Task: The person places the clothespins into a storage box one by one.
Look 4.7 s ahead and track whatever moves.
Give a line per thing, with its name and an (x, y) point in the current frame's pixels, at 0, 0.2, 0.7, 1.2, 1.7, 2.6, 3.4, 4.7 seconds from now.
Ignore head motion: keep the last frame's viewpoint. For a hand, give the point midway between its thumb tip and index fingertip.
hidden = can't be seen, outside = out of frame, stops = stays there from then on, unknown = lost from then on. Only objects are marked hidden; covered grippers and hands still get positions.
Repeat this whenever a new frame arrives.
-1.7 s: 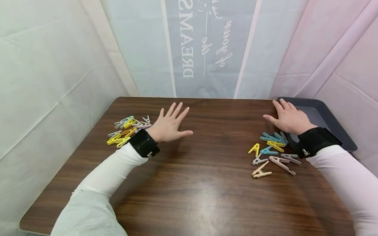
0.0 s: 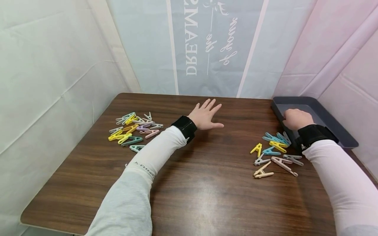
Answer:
dark gray storage tray: (315, 121) (310, 118) (297, 115) (285, 113) (272, 112) (258, 112) (234, 112) (216, 120)
right hand: (292, 123) (290, 124) (283, 124) (276, 126) (269, 127) (264, 128) (264, 129) (246, 139)

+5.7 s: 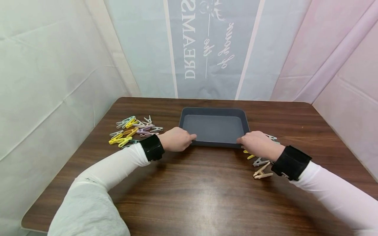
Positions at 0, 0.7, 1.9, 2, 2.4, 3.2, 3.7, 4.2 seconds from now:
left hand: (195, 143) (189, 115) (186, 119) stops
right hand: (245, 148) (247, 150) (255, 131) (260, 131) (266, 136) (263, 129) (238, 114) (233, 120)

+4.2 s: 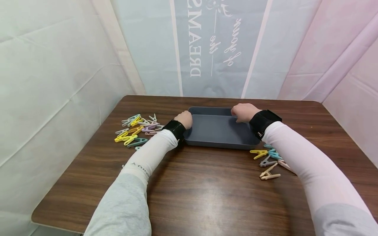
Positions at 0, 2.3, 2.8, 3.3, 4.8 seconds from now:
teal clothespin: hidden (274, 140) (274, 139) (278, 132) hidden
right hand: (239, 119) (277, 140) (278, 140) (276, 128) (241, 125)

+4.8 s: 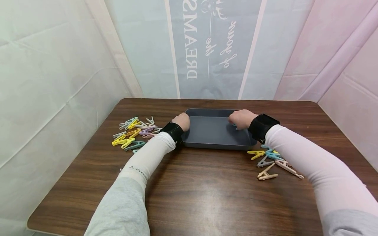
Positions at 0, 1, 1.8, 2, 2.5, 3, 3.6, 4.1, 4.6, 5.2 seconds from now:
teal clothespin: (270, 147) (270, 147) (266, 146) (265, 145) (265, 144) (267, 136) (243, 122) (235, 130) (236, 130) (239, 128)
right hand: (238, 126) (261, 124) (270, 149) (268, 148) (266, 149) (268, 139) (245, 124) (238, 131) (239, 133) (240, 129)

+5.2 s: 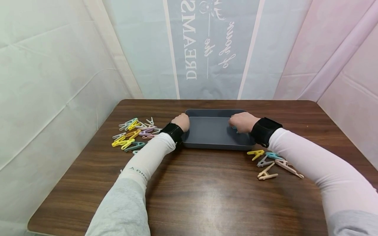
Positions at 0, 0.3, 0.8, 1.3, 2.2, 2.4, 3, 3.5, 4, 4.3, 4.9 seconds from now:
yellow clothespin: (281, 151) (281, 151) (281, 151) (281, 151) (277, 147) (276, 138) (255, 118) (240, 129) (241, 134) stops
right hand: (239, 129) (242, 127) (265, 128) unknown

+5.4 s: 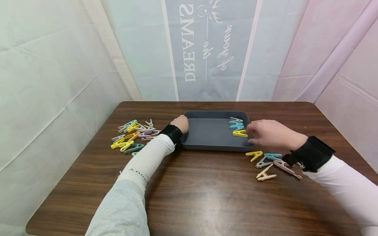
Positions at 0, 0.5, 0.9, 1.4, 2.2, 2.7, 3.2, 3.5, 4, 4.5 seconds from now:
yellow clothespin: (255, 155) (255, 155) hidden hidden (247, 142) (240, 133) (237, 137) (236, 136) (241, 137) (241, 137)
right hand: (252, 140) (251, 161) (254, 162) (256, 161) (247, 148) (241, 136) (240, 140) (239, 140) (241, 134) (265, 136)

